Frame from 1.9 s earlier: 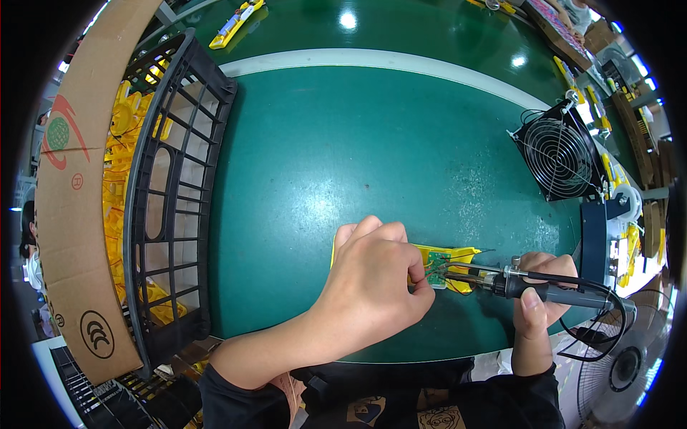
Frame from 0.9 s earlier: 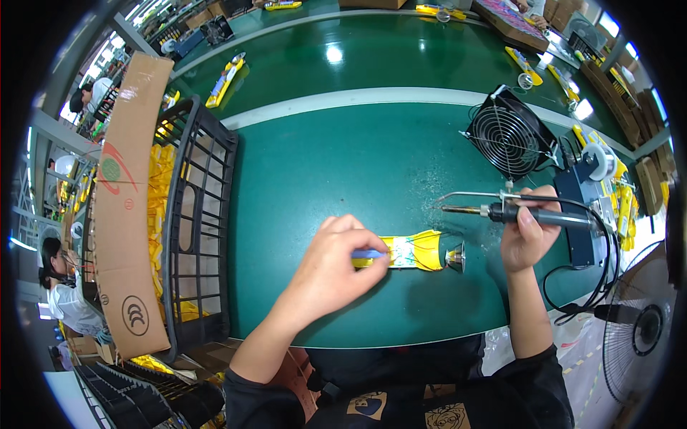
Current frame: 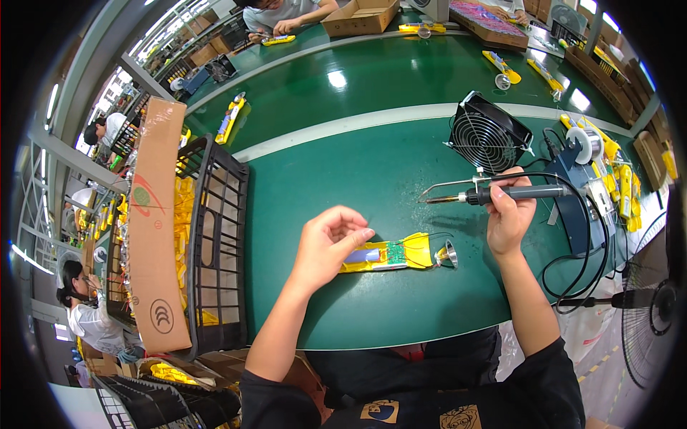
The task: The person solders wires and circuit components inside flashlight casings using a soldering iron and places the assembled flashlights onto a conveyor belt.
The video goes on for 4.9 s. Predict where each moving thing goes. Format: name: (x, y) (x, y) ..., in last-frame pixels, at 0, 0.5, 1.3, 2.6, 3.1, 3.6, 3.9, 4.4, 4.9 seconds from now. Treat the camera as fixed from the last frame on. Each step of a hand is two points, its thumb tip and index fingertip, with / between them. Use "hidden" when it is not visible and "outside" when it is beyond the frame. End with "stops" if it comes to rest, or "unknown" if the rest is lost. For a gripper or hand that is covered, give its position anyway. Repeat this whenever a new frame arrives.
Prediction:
grey soldering iron: (500, 194) (484, 229) (473, 240) (474, 246) (471, 247) (472, 247) (478, 243) (492, 212) (495, 195)
short black wire: (365, 226) (369, 271) (393, 268) (396, 268) (396, 268) (396, 268) (395, 268) hidden hidden
left hand: (367, 231)/(366, 224) (379, 269)/(373, 270) (385, 272)/(381, 266) (387, 270)/(383, 266) (387, 271)/(383, 266) (387, 269)/(382, 266) (386, 270)/(382, 267) (380, 274)/(380, 259) (332, 275)/(334, 258)
right hand: (496, 186)/(498, 185) (480, 228)/(487, 218) (465, 246)/(471, 235) (467, 254)/(475, 238) (464, 256)/(474, 240) (466, 253)/(477, 238) (469, 250)/(478, 235) (488, 211)/(492, 201) (490, 189)/(490, 187)

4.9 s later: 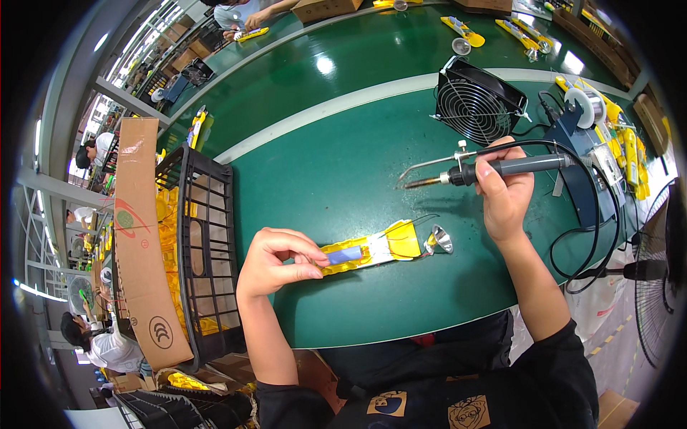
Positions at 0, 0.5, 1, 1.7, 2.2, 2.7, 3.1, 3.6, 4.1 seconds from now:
grey soldering iron: (489, 171) (486, 158) (482, 161) (467, 212) (458, 222) (456, 223) (456, 224) (474, 202) (481, 165)
short black wire: hidden hidden (345, 252) (358, 261) (361, 260) (361, 260) (360, 260) stops
left hand: (321, 274)/(321, 256) (303, 251)/(317, 245) (339, 263)/(340, 259) (368, 261)/(364, 259) (371, 258)/(365, 258) stops
right hand: (482, 164)/(483, 162) (477, 152)/(480, 150) (476, 155)/(475, 151) (461, 219)/(467, 188) (450, 231)/(461, 200) (448, 228)/(458, 201) (450, 230)/(460, 203) (468, 205)/(471, 192) (476, 161)/(477, 154)

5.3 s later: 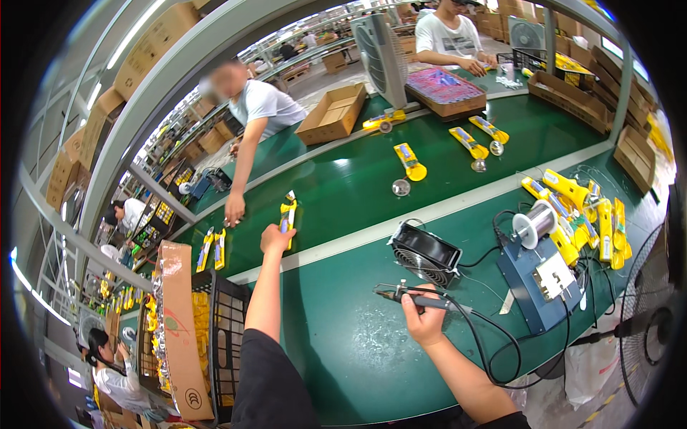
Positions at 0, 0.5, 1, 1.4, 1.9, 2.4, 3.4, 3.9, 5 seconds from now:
grey soldering iron: (419, 299) (419, 303) (413, 298) (421, 289) (427, 286) (442, 290) (442, 289) (440, 303) (417, 332)
yellow flashlight casing: (287, 219) (270, 227) stops
yellow flashlight casing: (410, 162) (410, 163) (376, 180) (328, 288) (344, 337) (361, 330) (350, 361) stops
left hand: (295, 232)/(280, 231) (419, 163)/(398, 172) (366, 201)/(355, 191) (306, 281)/(320, 268) (332, 320)/(338, 304) (350, 344)/(345, 318) (365, 358)/(363, 354) (363, 355)/(362, 352) (361, 364)/(360, 361)
right hand: (404, 297)/(408, 294) (401, 299)/(404, 297) (396, 295)/(398, 293) (403, 285)/(407, 285) (412, 281)/(416, 280) (430, 287)/(434, 281) (438, 283)/(442, 283) (443, 296)/(446, 290) (407, 337)/(412, 333)

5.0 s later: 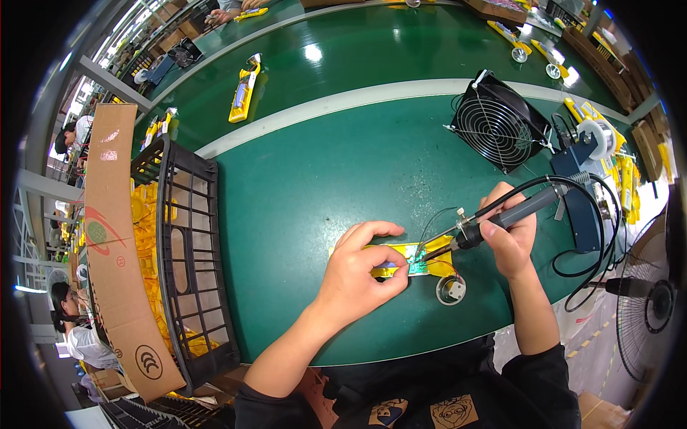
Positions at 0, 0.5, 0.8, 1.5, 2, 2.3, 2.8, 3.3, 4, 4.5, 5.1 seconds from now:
grey soldering iron: (499, 221) (496, 222) (495, 223) (513, 198) (516, 188) (520, 185) (520, 191) (508, 224) (496, 228) (496, 228) (504, 213)
short black wire: hidden hidden hidden hidden (323, 304) (332, 259) (365, 214) (383, 273) stops
left hand: (399, 269)/(399, 265) (398, 268)/(398, 264) (398, 268)/(398, 264) (395, 267)/(394, 262) (325, 298)/(351, 282) (331, 253)/(345, 259) (360, 224)/(355, 218) (393, 272)/(393, 270) (395, 273)/(393, 272) unknown
right hand: (486, 228)/(490, 222) (483, 227)/(489, 227) (483, 228)/(490, 226) (514, 194)/(512, 184) (518, 180)/(515, 177) (524, 176)/(522, 170) (524, 182)/(521, 176) (505, 224)/(508, 215) (486, 231)/(492, 226) (486, 233)/(491, 228) (506, 213)/(509, 203)

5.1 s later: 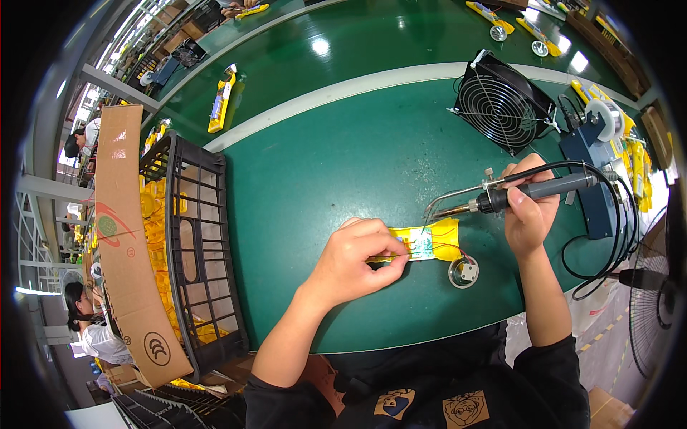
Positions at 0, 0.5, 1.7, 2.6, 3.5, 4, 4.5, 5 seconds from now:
grey soldering iron: (512, 194) (513, 165) (496, 161) (487, 166) (480, 154) (483, 146) (494, 149) (513, 155)
yellow flashlight casing: (406, 243) (406, 243) (294, 59) (268, 76) stops
yellow flashlight casing: (491, 18) (491, 18) (491, 18) (473, 10) (421, 36) (352, 80) (346, 168) (359, 159)
left hand: (400, 258)/(401, 254) (400, 253)/(401, 249) (302, 69)/(281, 67) (459, 26)/(455, 28) (413, 49)/(401, 37) (332, 96)/(339, 73) (327, 158)/(359, 148) (371, 186)/(338, 158)
right hand: (513, 193)/(516, 184) (514, 159)/(513, 152) (474, 148)/(477, 145) (468, 147)/(471, 144) (463, 144)/(466, 141) (470, 138)/(472, 139) (487, 138)/(486, 139) (505, 144)/(504, 144)

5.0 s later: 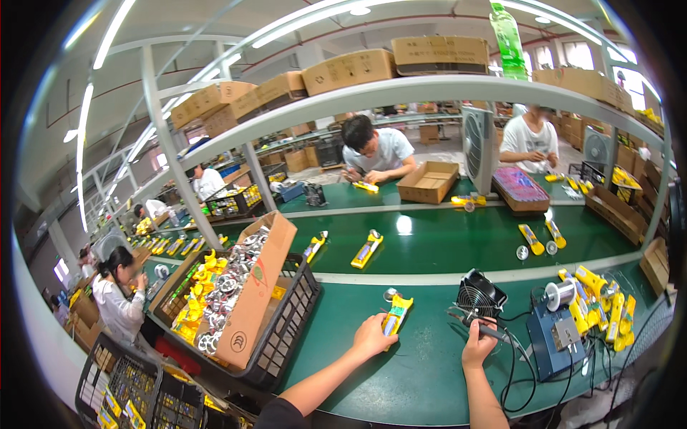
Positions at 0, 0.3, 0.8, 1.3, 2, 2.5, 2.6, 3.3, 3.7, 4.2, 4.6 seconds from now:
grey soldering iron: (481, 327) (491, 324) (496, 323) (495, 320) (481, 325) (481, 325) (481, 326) (470, 340) (464, 342) stops
yellow flashlight casing: (394, 319) (408, 354) stops
left hand: (395, 335)/(383, 315) (390, 362)/(404, 345) (408, 361)/(414, 355) (413, 355)/(415, 353) (411, 361)/(411, 362) (412, 359)/(412, 357) (411, 359)/(412, 357) (407, 364)/(406, 362) stops
right hand: (475, 320)/(477, 321) (486, 318)/(490, 317) (495, 315)/(496, 319) (498, 314)/(496, 315) (484, 318)/(486, 317) (485, 317)/(486, 317) (485, 317)/(486, 318) (470, 335)/(475, 333) (464, 338)/(469, 336) stops

